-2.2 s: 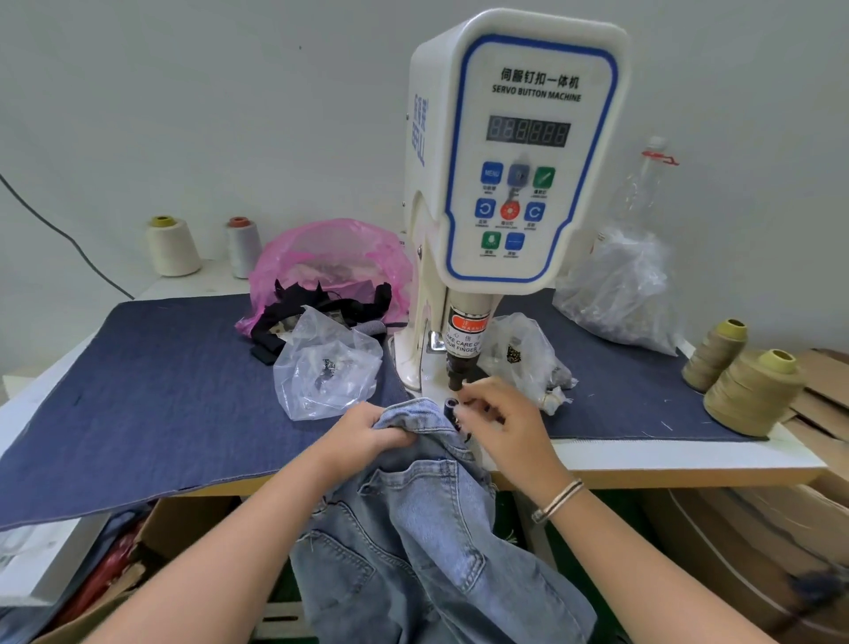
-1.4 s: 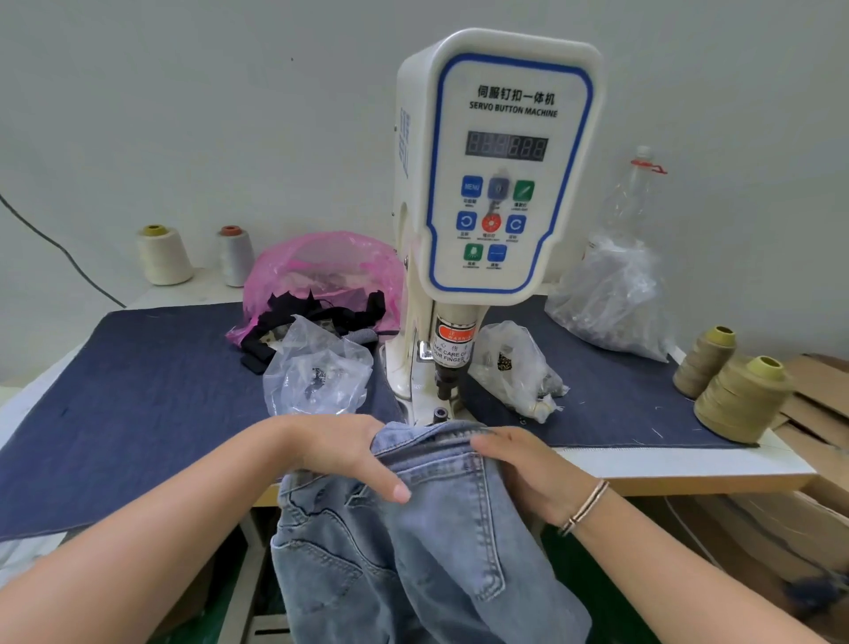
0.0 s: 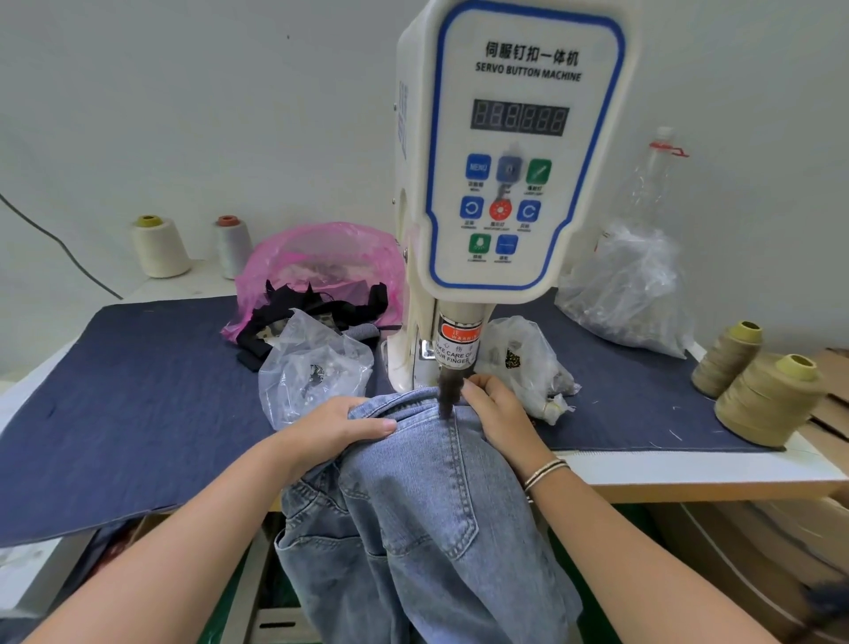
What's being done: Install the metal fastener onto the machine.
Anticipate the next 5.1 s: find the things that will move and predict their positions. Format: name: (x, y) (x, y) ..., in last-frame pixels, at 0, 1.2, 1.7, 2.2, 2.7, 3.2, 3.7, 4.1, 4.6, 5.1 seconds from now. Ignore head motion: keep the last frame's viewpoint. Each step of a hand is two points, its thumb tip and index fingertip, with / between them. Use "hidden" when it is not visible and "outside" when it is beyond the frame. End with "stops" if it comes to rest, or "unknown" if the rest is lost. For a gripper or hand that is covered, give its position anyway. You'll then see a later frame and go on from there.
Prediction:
light blue jeans: (427, 524) (434, 533) (434, 529) (437, 551) (437, 553) (438, 555) (434, 551) (413, 561) (400, 563) (398, 572)
clear plastic bag of silver tacks: (314, 370) (314, 370) (314, 370) (314, 370) (314, 370) (314, 370) (314, 370) (314, 370) (316, 339) (303, 371)
small brass rivet cap: hidden hidden hidden (471, 386) (449, 399) (449, 401) hidden hidden hidden hidden
left hand: (403, 421)/(407, 423) (423, 456)/(397, 463) (422, 456)/(394, 458) (419, 478)/(398, 474) (416, 476)/(398, 471) (416, 474)/(390, 471) (413, 467)/(382, 470) (417, 460)/(387, 465) (413, 465)/(399, 464) (407, 462)/(408, 455)
right hand: (459, 382)/(456, 390) (506, 366)/(526, 364) (517, 357)/(513, 358) (474, 384)/(476, 375) (450, 398)/(451, 384) (452, 404)/(457, 383) (467, 422)/(460, 406) (329, 367)/(322, 371) (352, 352)/(334, 307) (343, 366)/(342, 360)

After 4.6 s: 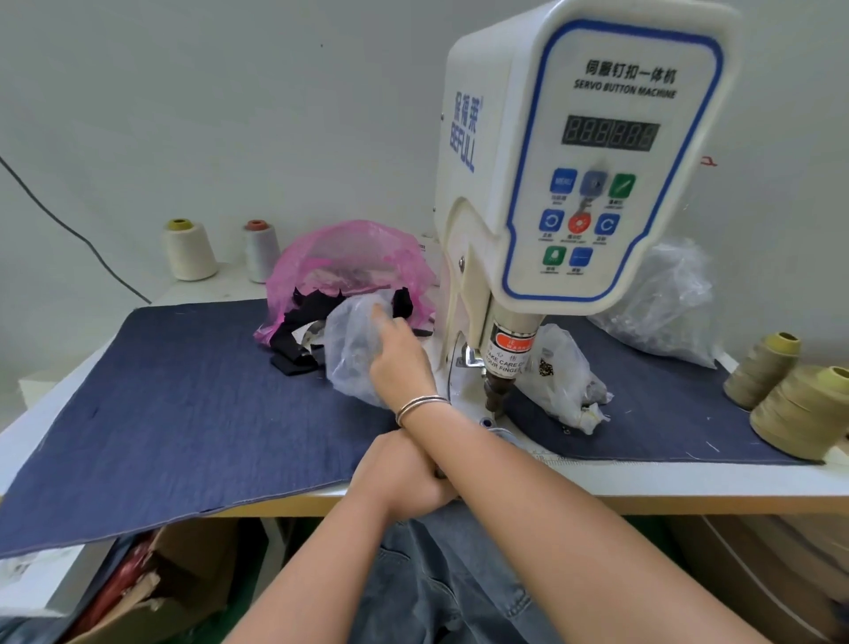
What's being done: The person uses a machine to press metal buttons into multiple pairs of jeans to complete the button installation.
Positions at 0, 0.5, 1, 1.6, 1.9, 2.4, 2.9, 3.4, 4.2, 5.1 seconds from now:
light blue jeans: (444, 571) (440, 580) (440, 577) (435, 582) (432, 581) (436, 578) (440, 574) (464, 575) (477, 560) (481, 575)
clear plastic bag of silver tacks: (358, 345) (347, 377) (342, 380) (349, 381) stops
small silver tack: hidden hidden hidden hidden hidden hidden hidden (436, 428) (487, 422) (494, 425)
left hand: (456, 473)/(437, 470) (449, 470)/(445, 462) (449, 468)/(448, 458) (447, 470)/(446, 459) (448, 471)/(446, 462) (448, 467)/(450, 454) (448, 464)/(446, 455) (461, 474)/(435, 476) (454, 476)/(424, 473) (486, 460)/(497, 450)
right hand: (387, 358)/(369, 312) (378, 372)/(376, 366) (379, 373)/(372, 366) (381, 375)/(374, 370) (382, 374)/(373, 370) (370, 382)/(371, 377) (369, 379)/(372, 372) (437, 431)/(437, 440) (490, 418)/(500, 422) (493, 525)/(514, 523)

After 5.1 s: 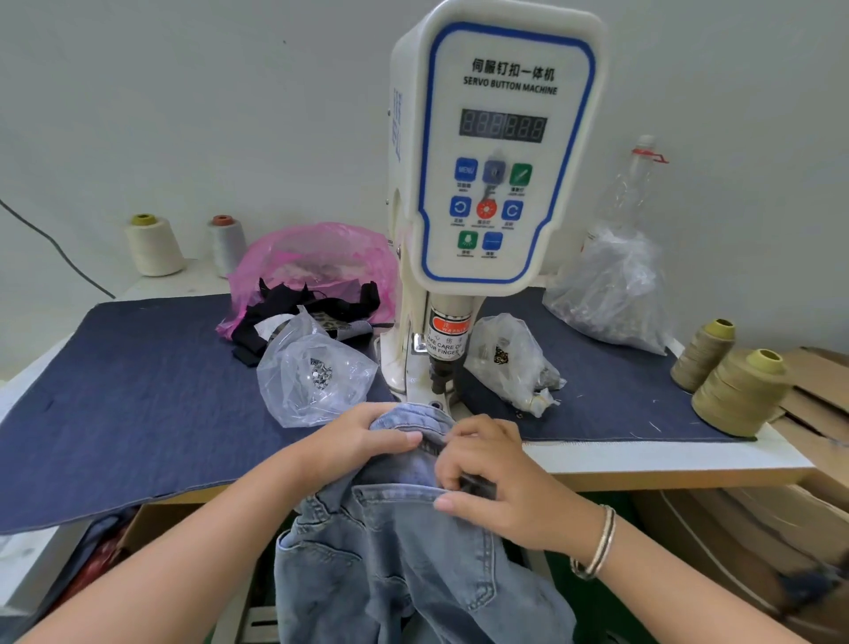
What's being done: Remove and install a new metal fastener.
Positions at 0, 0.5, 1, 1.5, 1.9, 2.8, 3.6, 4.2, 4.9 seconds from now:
light blue jeans: (418, 544) (446, 552) (426, 522) (426, 522) (428, 521) (429, 526) (433, 541) stops
small brass rivet cap: hidden hidden hidden hidden (435, 409) (429, 437) (433, 435) (431, 437) (428, 445)
small brass rivet cap: hidden hidden hidden hidden hidden hidden (454, 384) (441, 394) (439, 394)
left hand: (428, 440)/(441, 431) (438, 524)/(421, 495) (417, 415)/(404, 442) (407, 412)/(399, 431) (410, 415)/(398, 434) (386, 400)/(387, 446) (388, 402)/(386, 444) stops
right hand: (430, 498)/(450, 495) (447, 428)/(458, 448) (451, 386)/(457, 407) (452, 393)/(455, 413) (455, 395)/(465, 418) (495, 370)/(502, 362) (455, 382)/(458, 385) (439, 400)/(438, 403) (440, 395)/(437, 401)

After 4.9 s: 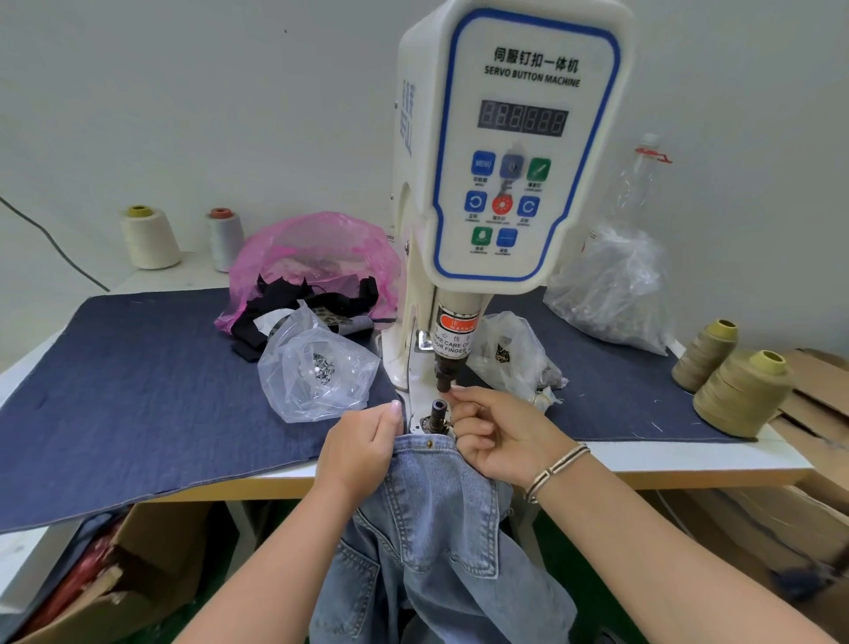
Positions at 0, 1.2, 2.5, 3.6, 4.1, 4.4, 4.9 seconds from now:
light blue jeans: (435, 542) (418, 540) (399, 554) (435, 546) (435, 547) (426, 551) (474, 521)
small brass rivet cap: (431, 444) hidden hidden (440, 459) (439, 459) hidden hidden
left hand: (395, 403)/(385, 443) (390, 420)/(386, 440) (387, 447)/(386, 454) (404, 417)/(381, 448) (404, 414)/(382, 448) (409, 383)/(411, 425) (392, 465)/(386, 481)
right hand: (444, 393)/(442, 400) (339, 361)/(336, 376) (335, 361)/(327, 355) (439, 392)/(439, 398) (442, 402)/(432, 394) (421, 457)/(429, 457) (567, 364)/(568, 368)

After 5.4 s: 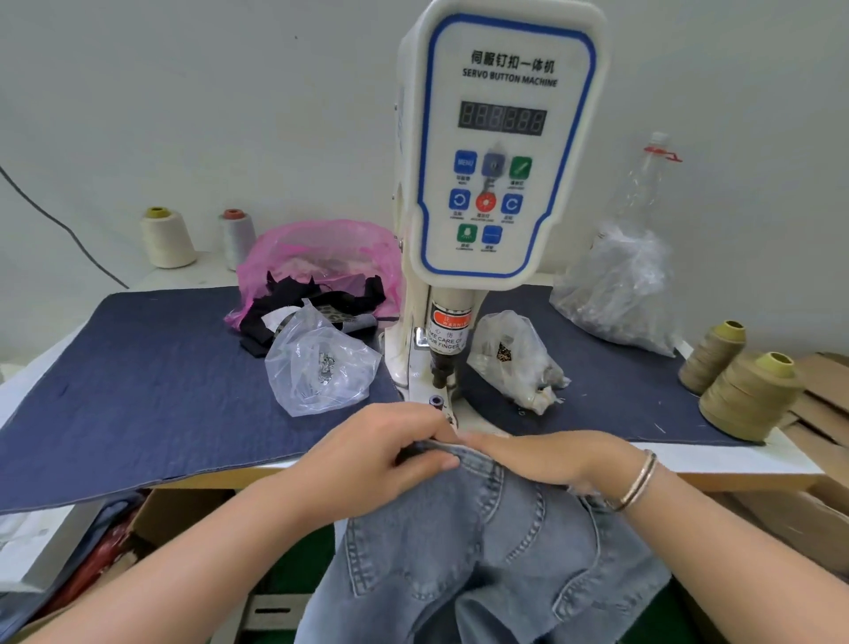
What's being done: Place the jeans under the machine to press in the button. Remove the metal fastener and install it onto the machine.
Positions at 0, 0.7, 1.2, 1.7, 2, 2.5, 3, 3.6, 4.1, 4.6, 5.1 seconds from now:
light blue jeans: (471, 551) (464, 524) (443, 510) (442, 500) (436, 501) (435, 502) (454, 538) (448, 527) stops
small brass rivet cap: hidden (558, 512) (522, 469) (496, 437) (490, 439) (495, 449) hidden hidden hidden hidden hidden
small brass rivet cap: hidden hidden hidden hidden hidden (439, 408) (467, 512) (461, 518) (461, 515) stops
left hand: (460, 455)/(442, 454) (409, 447)/(426, 433) (386, 373)/(395, 385) (380, 354)/(384, 378) (379, 354)/(384, 374) (382, 355)/(391, 380) (427, 434)/(388, 446) (419, 439)/(382, 458) (418, 435)/(384, 455) stops
right hand: (447, 422)/(417, 442) (449, 384)/(452, 408) (446, 411)/(442, 373) (464, 372)/(470, 354) (463, 375)/(469, 359) (461, 383)/(453, 370) (509, 356)/(502, 369) (505, 361)/(522, 352) (510, 341)/(506, 352) (486, 356)/(481, 364) (517, 334)/(512, 353)

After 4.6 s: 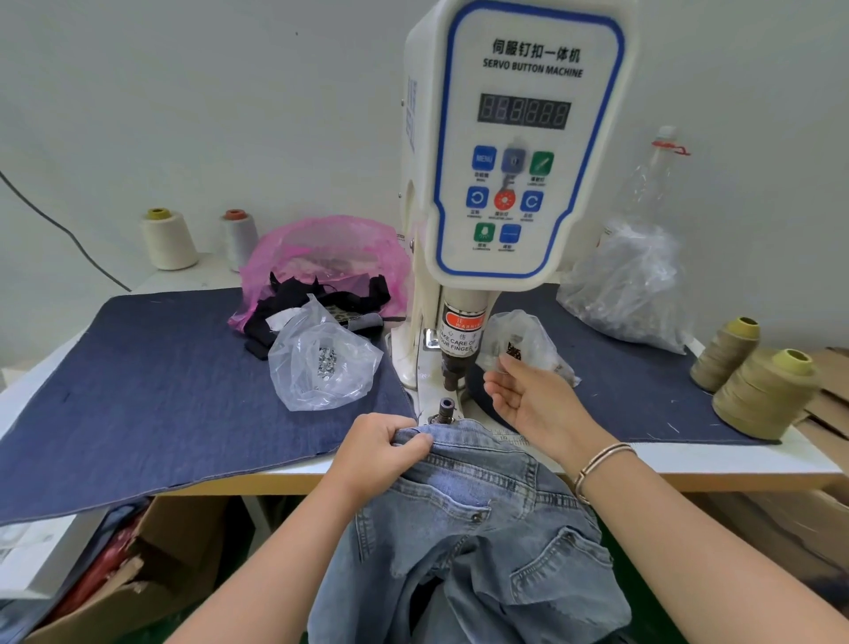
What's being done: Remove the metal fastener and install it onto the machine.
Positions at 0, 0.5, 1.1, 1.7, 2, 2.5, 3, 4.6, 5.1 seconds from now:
light blue jeans: (467, 538) (467, 534) (469, 531) (469, 526) (470, 528) (469, 536) (466, 537) (428, 545) (412, 552)
small brass rivet cap: hidden hidden hidden hidden hidden (478, 363) (462, 383) hidden hidden
left hand: (424, 434)/(394, 457) (428, 434)/(395, 456) (430, 432)/(397, 456) (428, 433)/(399, 457) (429, 433)/(396, 455) (430, 431)/(394, 452) (428, 431)/(393, 451) (425, 441)/(403, 458) (379, 441)/(397, 445)
right hand: (497, 357)/(491, 365) (527, 333)/(521, 352) (505, 336)/(507, 351) (491, 364)/(512, 347) (515, 348)/(510, 355) (476, 368)/(477, 371) (455, 383)/(460, 386) (346, 355)/(338, 364) (341, 358)/(336, 355)

